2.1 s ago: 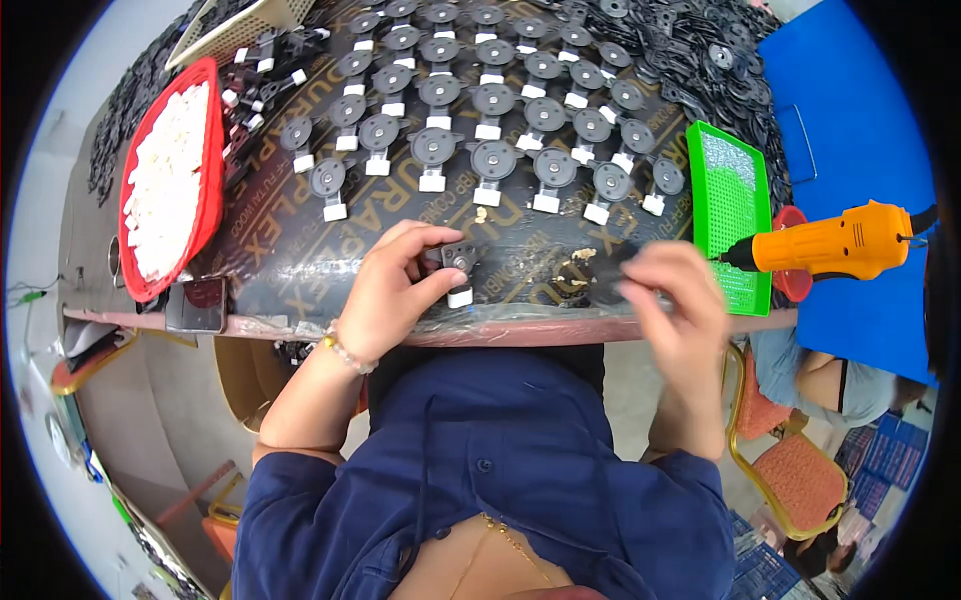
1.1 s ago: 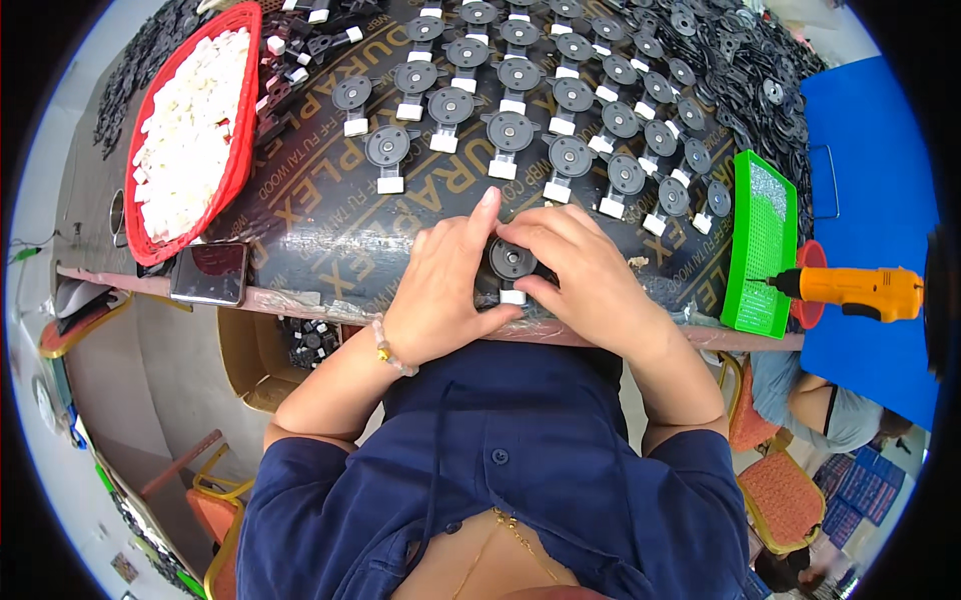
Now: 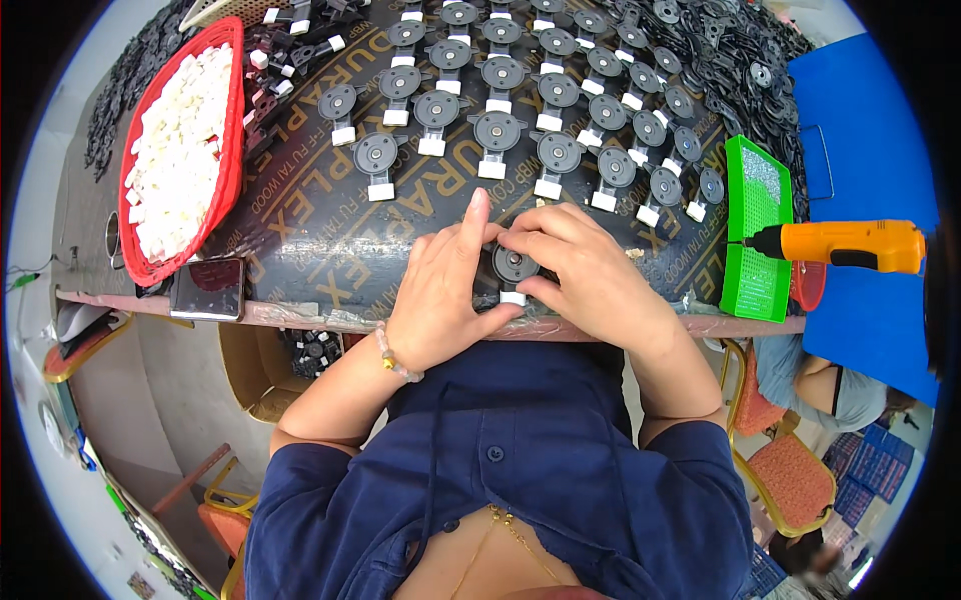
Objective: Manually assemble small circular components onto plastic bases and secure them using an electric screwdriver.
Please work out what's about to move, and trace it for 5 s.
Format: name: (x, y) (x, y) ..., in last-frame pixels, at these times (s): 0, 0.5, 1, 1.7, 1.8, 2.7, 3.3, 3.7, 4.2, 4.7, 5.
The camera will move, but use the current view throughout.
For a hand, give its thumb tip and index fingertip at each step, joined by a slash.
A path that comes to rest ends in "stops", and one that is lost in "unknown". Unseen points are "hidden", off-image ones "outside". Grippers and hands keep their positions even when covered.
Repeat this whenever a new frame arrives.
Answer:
black plastic base with white tip: (514, 286) (512, 286) (514, 285) (513, 284) (513, 284) (510, 265) (510, 281) (513, 277) (557, 281) (597, 285) (605, 284)
black circular disc: (515, 259) (514, 261) (515, 258) (517, 256) (519, 256) (537, 247) (514, 253) (514, 254) (558, 257) (600, 260) (608, 260)
orange electric screwdriver: (844, 244) (844, 244) (844, 244) (844, 244) (844, 244) (844, 244) (844, 244) (844, 244) (800, 190) (855, 278) (855, 278)
right hand: (531, 287)/(513, 242) (524, 291)/(507, 239) (525, 287)/(510, 235) (531, 285)/(514, 231) (531, 285)/(514, 231) (545, 285)/(535, 217) (526, 283)/(516, 226) (685, 273)/(757, 245) (784, 238)/(785, 213) (816, 315)/(840, 230) (831, 274)/(846, 238)

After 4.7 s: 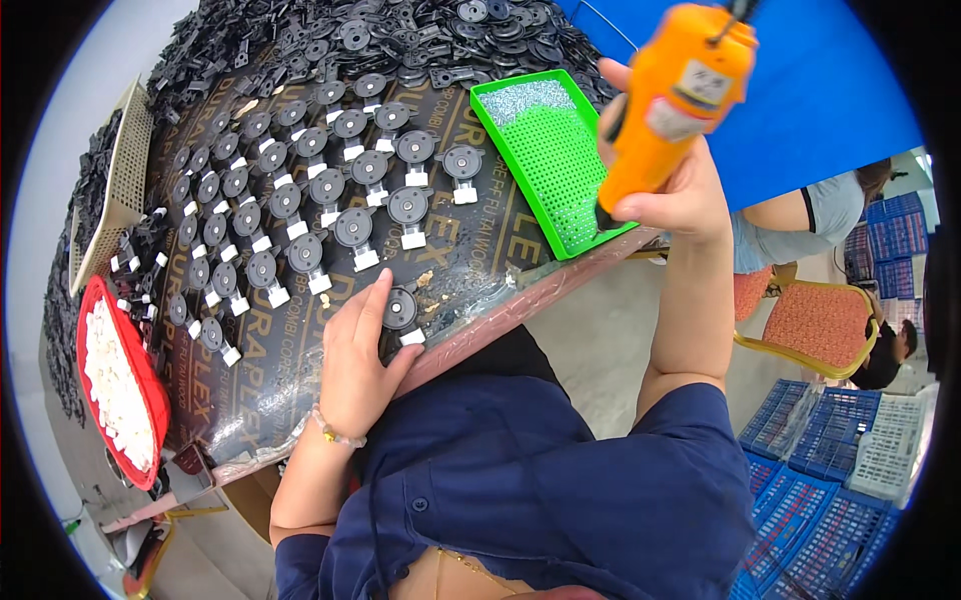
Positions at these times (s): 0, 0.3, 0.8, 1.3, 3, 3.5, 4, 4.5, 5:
black plastic base with white tip: (408, 328) (410, 325) (427, 312) (429, 312) (431, 312) (429, 314) (431, 313) stops
black circular disc: (396, 307) (400, 305) (418, 291) (417, 291) (425, 290) (421, 293) (421, 290) (424, 290) (429, 291)
orange electric screwdriver: (668, 112) (676, 110) (626, 98) (623, 108) (426, 214) (466, 172) (614, 92) (627, 96) (455, 182)
left hand: (410, 352)/(386, 271) (410, 338)/(382, 267) (422, 317)/(411, 270) (423, 317)/(405, 270) (430, 315)/(412, 271) (427, 320)/(412, 275) (425, 318)/(411, 266) (430, 318)/(408, 264) (437, 317)/(417, 271)
right hand: (618, 203)/(591, 86) (620, 139)/(620, 83) (592, 116)/(582, 85) (589, 124)/(586, 93) (453, 285)/(428, 175) (465, 244)/(424, 170) (582, 103)/(559, 85) (595, 116)/(572, 86) (469, 269)/(408, 183)

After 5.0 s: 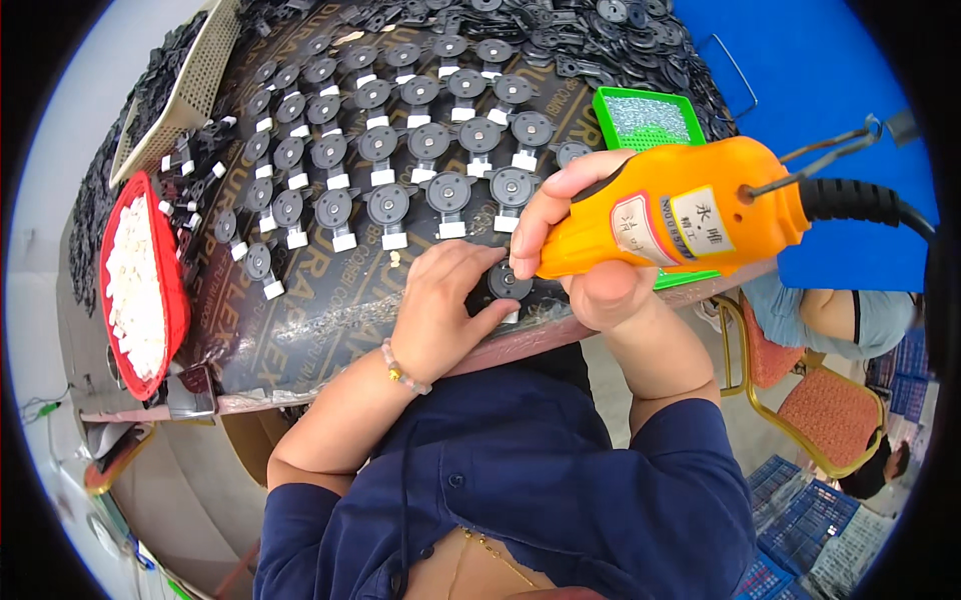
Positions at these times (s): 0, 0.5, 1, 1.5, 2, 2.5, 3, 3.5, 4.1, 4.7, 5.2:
black plastic base with white tip: (510, 303) (511, 302) (504, 305) (501, 304) (512, 302) (513, 305) (484, 310) (421, 320) (347, 330) stops
black circular disc: (508, 279) (511, 280) (504, 280) (500, 280) (512, 279) (510, 278) (482, 287) (419, 296) (344, 307) stops
orange electric screwdriver: (668, 214) (636, 225) (759, 126) (736, 128) (757, 247) (658, 268) (719, 250) (741, 121) (747, 130) (683, 205) (681, 207)
black disc assembly with white tip: (512, 190) (512, 190) (512, 190) (512, 190) (512, 190) (512, 190) (512, 190) (512, 190) (525, 255) stops
left hand: (507, 307)/(501, 255) (510, 305)/(502, 259) (503, 308)/(499, 258) (498, 308)/(496, 253) (508, 308)/(505, 254) (509, 304)/(508, 256) (476, 313)/(471, 265) (483, 227)/(489, 169) (523, 283)/(530, 226) stops
right hand: (624, 298)/(549, 171) (554, 303)/(525, 199) (740, 132)/(710, 100) (713, 146)/(683, 104) (750, 332)/(649, 182) (604, 364)/(547, 243) (708, 304)/(614, 198) (722, 125)/(691, 91) (727, 141)/(699, 99) (662, 270)/(597, 154) (664, 272)/(603, 155)

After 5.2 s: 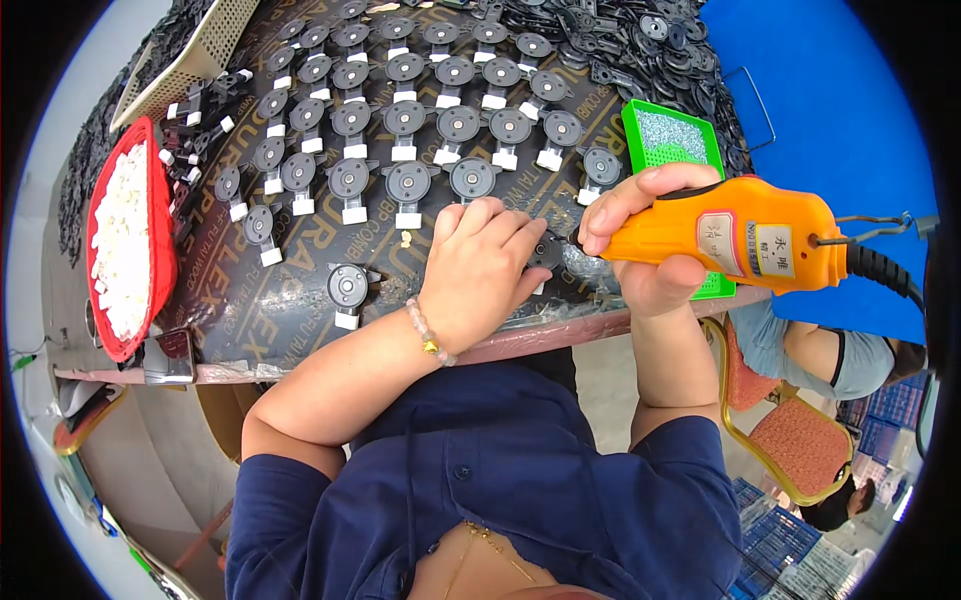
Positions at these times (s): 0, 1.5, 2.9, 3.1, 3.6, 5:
orange electric screwdriver: (718, 232) (804, 175) (795, 142) (758, 119) (745, 116) (722, 256)
black disc assembly with white tip: (544, 252) (543, 260) (542, 262) (543, 262) (543, 261) (540, 279)
left hand: (536, 279)/(541, 228) (537, 286)/(537, 229) (543, 287)/(541, 238) (541, 288)/(539, 239) (537, 287)/(536, 238) (530, 305)/(530, 263)
right hand: (699, 291)/(646, 169) (790, 187)/(752, 126) (780, 153)/(734, 102) (741, 114)/(716, 93) (726, 116)/(702, 92) (718, 319)/(644, 206)

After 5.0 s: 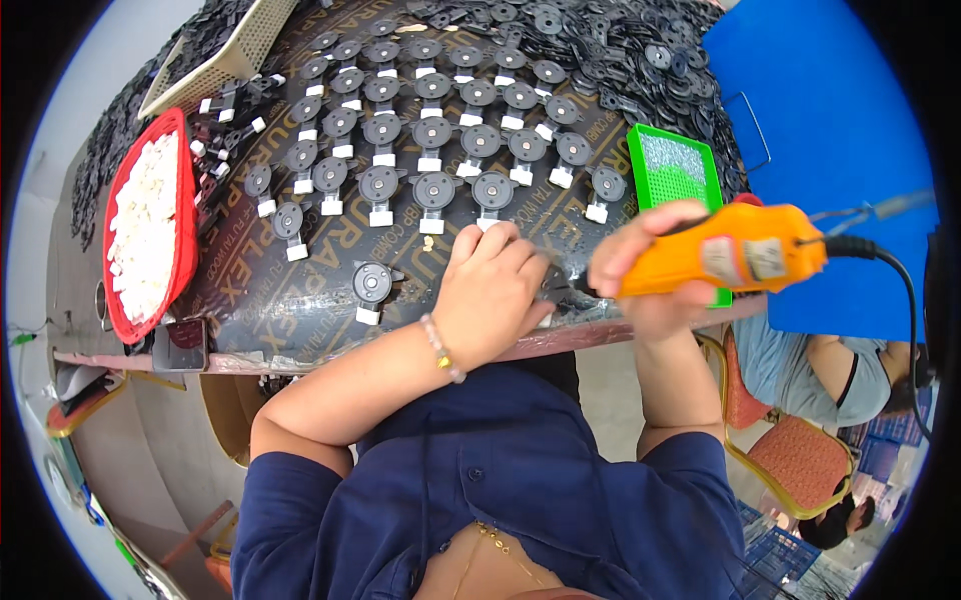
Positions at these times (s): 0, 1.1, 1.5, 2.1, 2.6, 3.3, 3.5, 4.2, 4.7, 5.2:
orange electric screwdriver: (713, 255) (737, 133) (738, 136) (782, 210) (706, 249) (790, 188) (760, 169) (751, 169) (789, 258) (701, 251)
black disc assembly with white tip: (551, 285) (402, 301) stops
black disc assembly with white tip: (493, 193) (524, 270) (538, 281) stops
left hand: (541, 310)/(543, 270) (508, 291)/(531, 265) (530, 302)/(544, 268) (536, 303)/(537, 252) (539, 303)/(542, 254) (537, 309)/(541, 261) (539, 312)/(543, 258) (537, 312)/(539, 249) (536, 309)/(540, 250) (544, 308)/(544, 260)
right hand: (711, 307)/(646, 215) (718, 128)/(698, 112) (721, 131)/(701, 110) (797, 252)/(740, 158) (671, 320)/(624, 209) (771, 202)/(737, 150) (735, 168)/(716, 140) (726, 171)/(711, 139) (792, 309)/(741, 197) (668, 310)/(610, 207)

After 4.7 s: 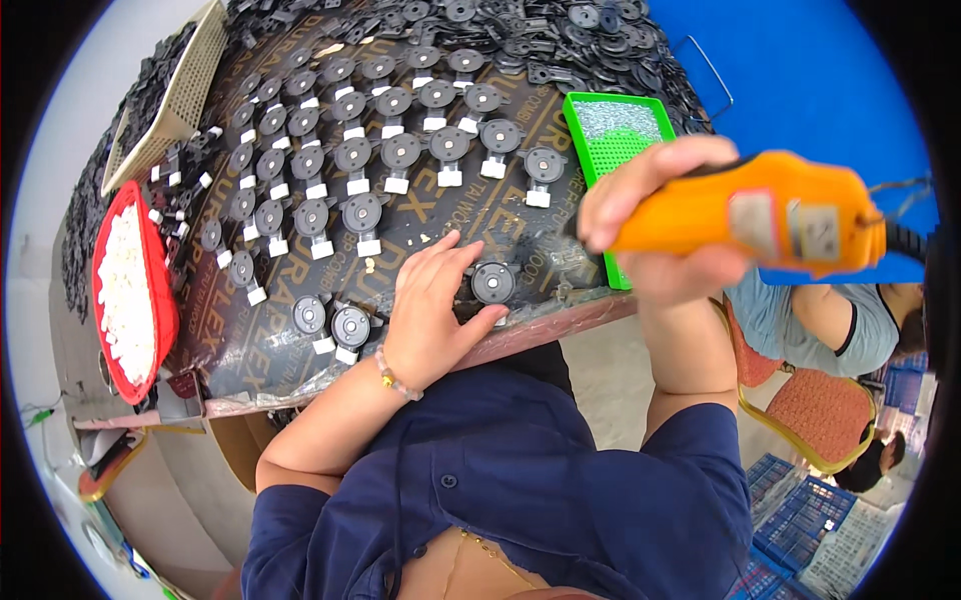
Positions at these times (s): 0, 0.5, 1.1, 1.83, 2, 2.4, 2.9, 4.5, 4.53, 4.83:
orange electric screwdriver: (743, 214) (619, 229) (594, 237) (669, 80) (671, 80) (724, 103) (640, 270) (603, 269) (600, 266) (621, 232)
black disc assembly with white tip: (493, 283) (494, 285) (495, 286) (490, 283) (488, 282) (493, 284) (497, 283) (311, 336) (305, 340) (187, 455)
left hand: (492, 310)/(483, 249) (499, 308)/(488, 260) (501, 307)/(489, 264) (493, 307)/(485, 259) (492, 306)/(483, 258) (495, 310)/(484, 252) (496, 307)/(492, 258) (333, 343)/(303, 316) (327, 346)/(296, 320) (204, 444)/(171, 433)
right hand: (755, 281)/(671, 150) (576, 311)/(512, 199) (520, 320)/(495, 223) (639, 76)/(628, 67) (643, 79)/(627, 69) (702, 105)/(673, 74) (614, 365)/(549, 232) (656, 328)/(556, 194) (655, 325)/(551, 194) (679, 277)/(568, 163)

